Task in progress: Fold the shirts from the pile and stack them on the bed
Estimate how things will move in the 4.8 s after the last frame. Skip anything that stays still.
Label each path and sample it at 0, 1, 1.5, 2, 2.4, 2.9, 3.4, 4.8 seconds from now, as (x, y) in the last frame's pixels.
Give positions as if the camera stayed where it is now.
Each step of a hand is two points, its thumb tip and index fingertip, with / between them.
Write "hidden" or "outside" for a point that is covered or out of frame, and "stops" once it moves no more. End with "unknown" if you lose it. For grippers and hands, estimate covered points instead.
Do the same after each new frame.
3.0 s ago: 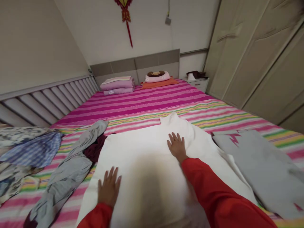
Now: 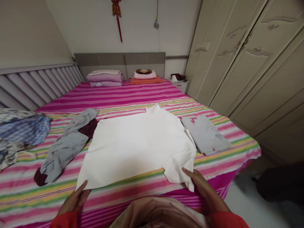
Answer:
white T-shirt: (139, 144) (137, 151) (137, 146) (137, 141) (135, 140) (136, 143) (137, 143) (142, 142)
left hand: (87, 184)/(86, 181) (63, 198)/(65, 191) unknown
right hand: (181, 168)/(181, 171) (203, 165)/(203, 160) unknown

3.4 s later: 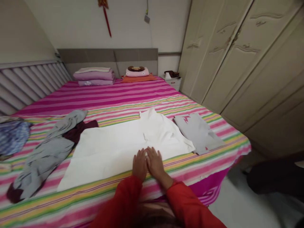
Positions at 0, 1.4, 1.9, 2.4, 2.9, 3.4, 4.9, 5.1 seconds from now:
white T-shirt: (129, 146) (135, 144) (135, 144) (136, 144) (133, 144) stops
left hand: (145, 158)/(146, 150) (82, 162)/(77, 164) (68, 174)/(66, 183) (69, 172)/(71, 168) (132, 158)/(132, 149) (87, 164)/(84, 157) (139, 158)/(142, 149) (128, 157)/(131, 149)
right hand: (147, 158)/(145, 149) (170, 148)/(170, 141) (170, 148)/(170, 141) (169, 148)/(170, 141) (138, 160)/(137, 151) (152, 153)/(152, 145) (150, 136)/(149, 130) (152, 132)/(151, 127)

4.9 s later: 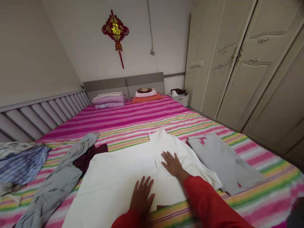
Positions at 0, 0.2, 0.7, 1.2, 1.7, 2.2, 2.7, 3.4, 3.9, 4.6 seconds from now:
white T-shirt: (143, 174) (143, 174) (143, 174) (143, 174) (138, 172) (140, 179) (142, 187) (146, 185) (145, 186) (143, 187)
left hand: (151, 192)/(154, 180) (138, 190)/(141, 178) (127, 166)/(129, 159) (104, 159)/(106, 153) (105, 158)/(106, 155) (97, 160)/(100, 162) (87, 184)/(93, 179) (92, 191)/(93, 186) (144, 190)/(143, 177) (173, 180)/(173, 169)
right hand: (163, 161)/(161, 154) (164, 156)/(163, 150) (165, 157)/(165, 149) (163, 146)/(159, 139) (160, 143)/(153, 135) (167, 141)/(163, 140) (180, 166)/(177, 164) (189, 167)/(191, 171) unknown

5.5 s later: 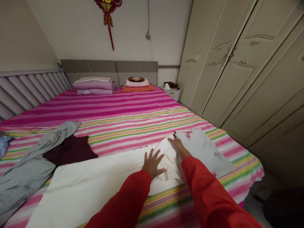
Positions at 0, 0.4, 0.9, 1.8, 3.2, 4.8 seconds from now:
white T-shirt: (129, 173) (128, 172) (133, 177) (136, 179) (133, 177) (133, 177)
left hand: (164, 170)/(164, 155) (161, 159)/(163, 153) (136, 157)/(134, 149) (61, 163)/(65, 166) (80, 169)/(78, 162) (89, 177)/(90, 169)
right hand: (168, 137)/(171, 140) (166, 138)/(167, 135) (156, 150)/(157, 143) (164, 147)/(167, 141) (162, 144)/(164, 140) (163, 154)/(165, 148)

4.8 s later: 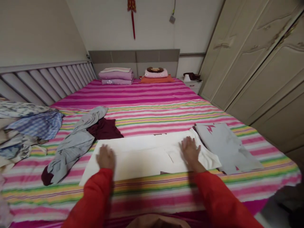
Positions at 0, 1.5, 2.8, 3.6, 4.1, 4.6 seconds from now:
left hand: (119, 149)/(119, 144) (86, 180)/(82, 186) (117, 167)/(118, 157) (139, 144)/(139, 137) (111, 145)/(108, 139) (111, 148)/(106, 140)
right hand: (182, 142)/(184, 136) (159, 160)/(158, 151) (158, 160)/(158, 151) (158, 160)/(158, 151) (155, 156)/(155, 148) (168, 137)/(169, 131)

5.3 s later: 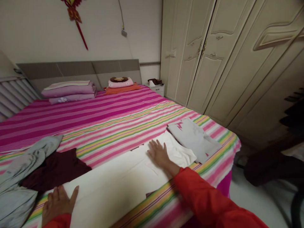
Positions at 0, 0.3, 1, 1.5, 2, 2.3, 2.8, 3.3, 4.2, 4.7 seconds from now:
white T-shirt: (131, 177) (131, 177) (131, 177) (131, 177) (132, 179) (133, 180) (123, 186) (109, 192) (102, 194) (94, 198)
left hand: (76, 188)/(60, 186) (76, 187)/(61, 185) (126, 177)/(122, 168) (69, 203)/(62, 199) (161, 165)/(157, 155) (162, 163)/(158, 154) (148, 151)/(154, 148) (131, 160)/(138, 158) (118, 168)/(111, 162) (147, 146)/(140, 144)
right hand: (150, 150)/(151, 142) (165, 154)/(166, 147) (170, 154)/(169, 147) (169, 154)/(169, 147) unknown

